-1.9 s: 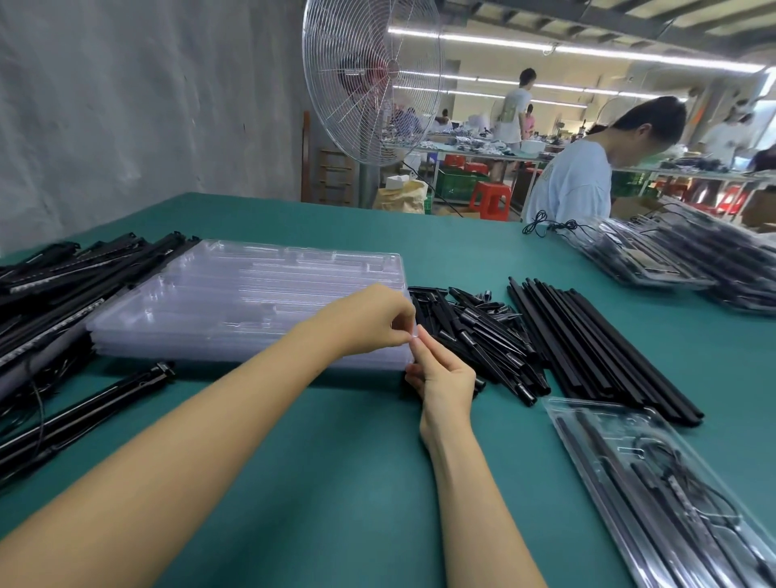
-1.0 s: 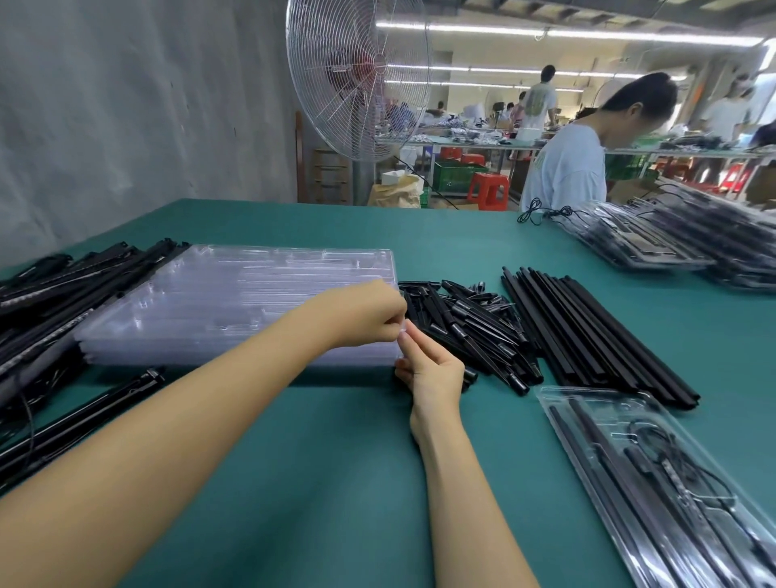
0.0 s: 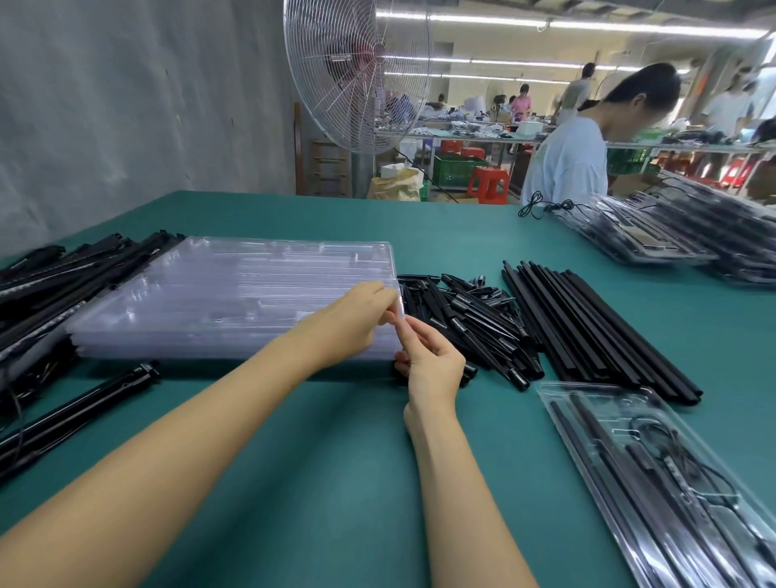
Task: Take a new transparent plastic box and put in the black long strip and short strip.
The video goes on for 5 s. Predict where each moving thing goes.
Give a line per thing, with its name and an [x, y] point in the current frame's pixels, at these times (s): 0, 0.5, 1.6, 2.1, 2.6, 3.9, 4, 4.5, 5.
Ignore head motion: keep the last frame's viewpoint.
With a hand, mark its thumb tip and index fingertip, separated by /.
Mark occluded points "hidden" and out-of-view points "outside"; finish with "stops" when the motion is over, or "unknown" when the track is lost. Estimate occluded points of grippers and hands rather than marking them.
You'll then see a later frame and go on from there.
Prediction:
clear plastic clamshell box: [247, 286] [247, 285] [243, 285] [246, 284] [248, 285] [247, 269] [247, 269] [245, 277] [247, 280]
left hand: [375, 312]/[392, 318] [380, 309]/[392, 318] [410, 303]/[386, 318] [404, 313]/[392, 323] [395, 285]/[387, 298] [355, 249]/[359, 262] [361, 259]/[361, 267] [367, 296]/[365, 304] [357, 285]/[359, 306]
right hand: [394, 319]/[400, 317] [397, 323]/[400, 315] [397, 312]/[398, 312] [387, 307]/[387, 323] [391, 319]/[388, 320] [352, 322]/[361, 296] [362, 314]/[374, 289] [387, 305]/[384, 310] [367, 310]/[385, 306]

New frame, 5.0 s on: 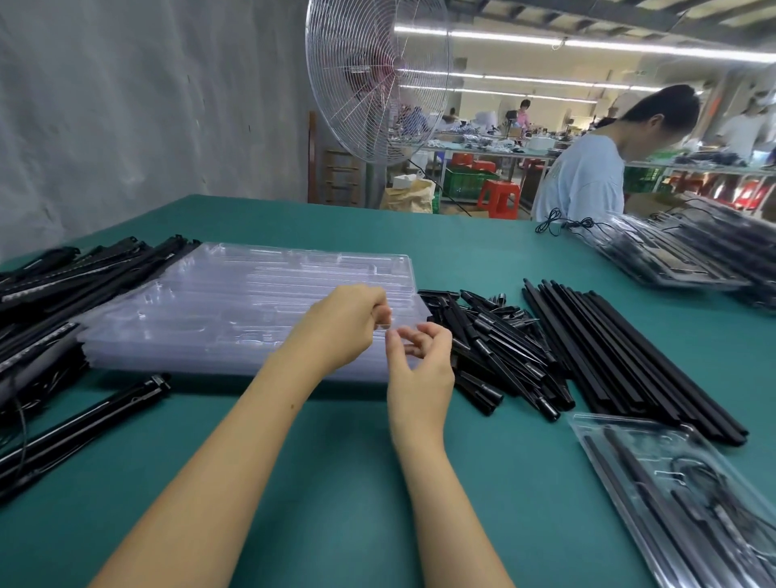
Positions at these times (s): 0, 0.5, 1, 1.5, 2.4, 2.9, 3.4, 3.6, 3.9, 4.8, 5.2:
left hand: [380, 302]/[382, 324] [314, 339]/[317, 337] [129, 335]/[136, 333] [134, 323]/[140, 328] [111, 313]/[150, 316] [135, 312]/[161, 315] [123, 311]/[151, 318] [119, 308]/[153, 313] [104, 305]/[150, 308] [176, 331]/[174, 328] [183, 326]/[192, 334]
right hand: [391, 329]/[410, 326] [410, 322]/[398, 333] [416, 324]/[400, 334] [413, 325]/[398, 333] [184, 413]/[169, 354] [175, 365]/[177, 324] [182, 354]/[191, 336] [171, 364]/[182, 341] [171, 367]/[183, 353] [173, 386]/[189, 346] [175, 373]/[194, 329]

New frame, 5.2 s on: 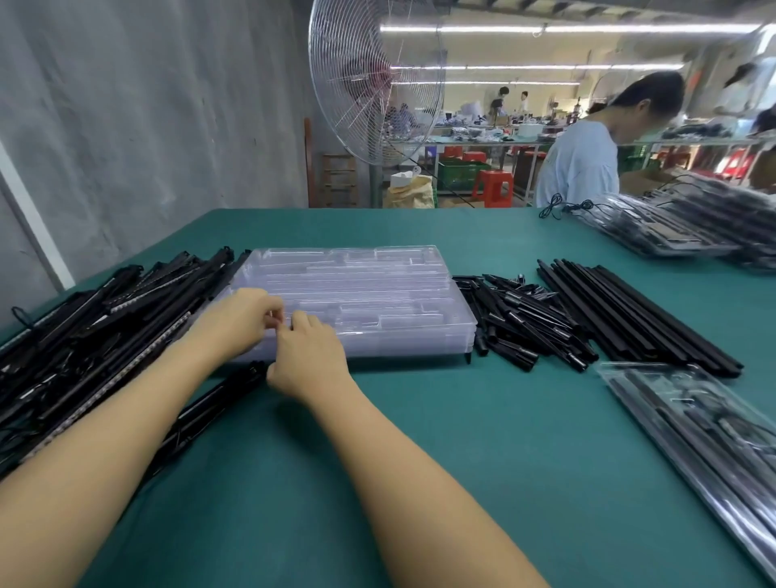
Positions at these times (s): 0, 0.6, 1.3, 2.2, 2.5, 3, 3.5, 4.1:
clear plastic clamshell box: [339, 289] [342, 282] [344, 281] [344, 276] [340, 264] [339, 261] [338, 244] [337, 233]
left hand: [266, 320]/[274, 326] [267, 305]/[274, 310] [254, 287]/[274, 297] [364, 285]/[382, 286] [369, 240]/[375, 250] [373, 231]/[376, 240] [366, 202]/[376, 216] [366, 190]/[375, 205]
right hand: [276, 355]/[281, 320] [288, 315]/[300, 320] [347, 320]/[358, 325] [394, 323]/[395, 334] [394, 326]/[389, 326] [397, 296]/[406, 280] [399, 304]/[398, 285] [397, 301]/[414, 280]

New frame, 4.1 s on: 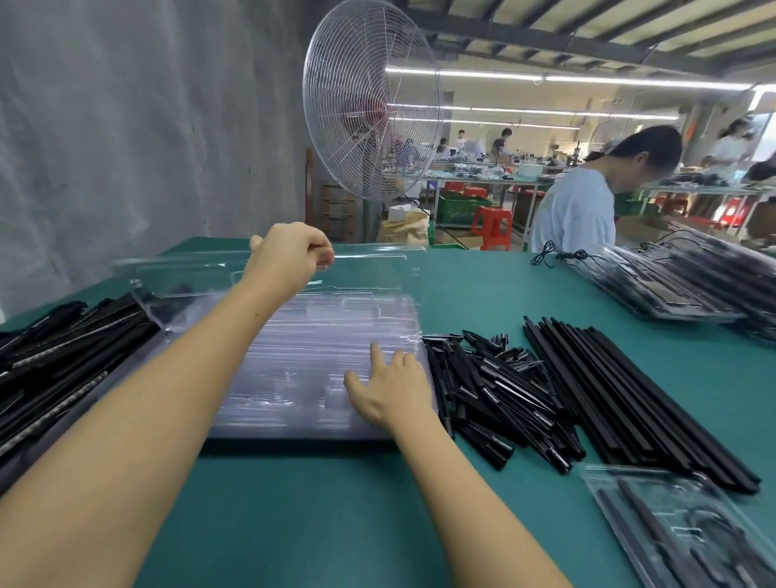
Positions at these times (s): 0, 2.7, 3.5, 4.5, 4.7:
clear plastic clamshell box: [285, 289] outside outside outside outside
left hand: [321, 242]/[332, 258] outside [153, 451]/[166, 470] [192, 496]/[168, 486] [190, 492]/[174, 484]
right hand: [352, 370]/[377, 342] [537, 511]/[541, 471] [595, 441]/[597, 432] [647, 436]/[659, 433] [654, 443]/[671, 445]

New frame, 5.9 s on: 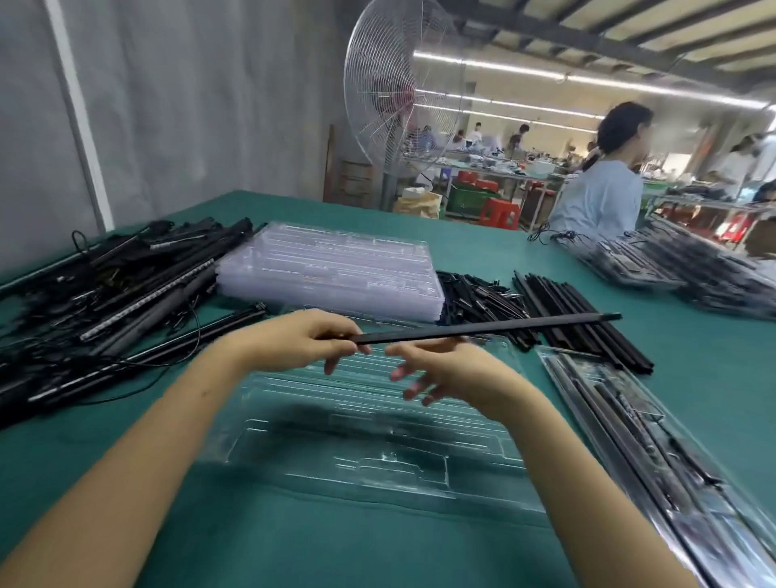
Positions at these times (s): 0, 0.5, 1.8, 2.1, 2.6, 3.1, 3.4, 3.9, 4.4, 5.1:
clear plastic clamshell box: [376, 406] [376, 406] [376, 406] [387, 397] [355, 351] [365, 353] [372, 357] [393, 367] stops
long black strip: [479, 329] [408, 378] [394, 350] stops
short black pointed strip: hidden hidden hidden hidden hidden [469, 323] [441, 354] [464, 385] [455, 398] [440, 384]
left hand: [357, 346]/[368, 352] [313, 361]/[313, 368] [285, 340]/[233, 364] [286, 332]/[272, 340] [238, 312]/[233, 313] [249, 301]/[242, 291] [245, 297]/[249, 299] [282, 318]/[287, 300] [281, 333]/[279, 314] [278, 341]/[242, 358]
right hand: [395, 347]/[386, 353] [508, 405]/[505, 397] [528, 358]/[528, 361] [526, 326]/[510, 318] [512, 330]/[511, 324] [454, 337]/[460, 337] [428, 380]/[431, 368] [472, 391]/[464, 382] [489, 415]/[485, 402] [527, 383]/[527, 383]

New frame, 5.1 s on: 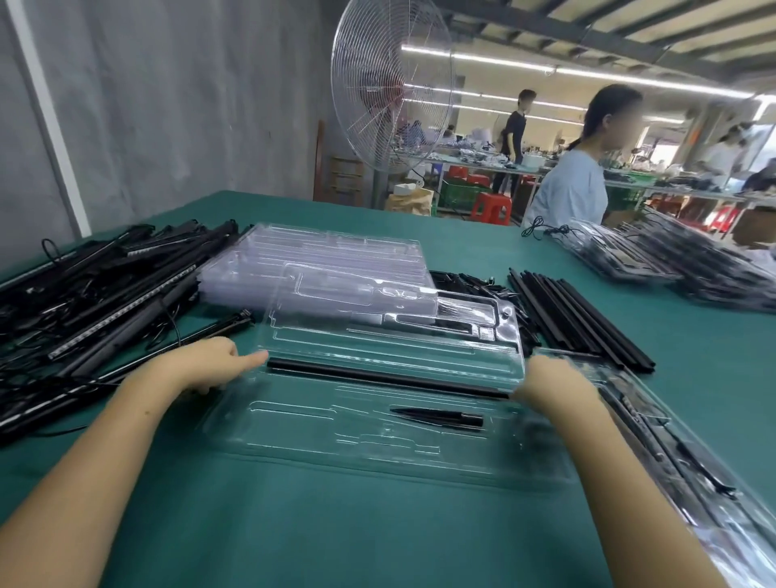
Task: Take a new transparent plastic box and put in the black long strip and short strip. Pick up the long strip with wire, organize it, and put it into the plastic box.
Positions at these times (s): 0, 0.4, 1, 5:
clear plastic clamshell box: [388, 382] [381, 366] [385, 365] [380, 370]
left hand: [266, 352]/[227, 372] [256, 353]/[237, 354] [117, 293]/[91, 270] unknown
right hand: [528, 388]/[529, 389] [527, 372]/[528, 366] [506, 353]/[503, 363] unknown

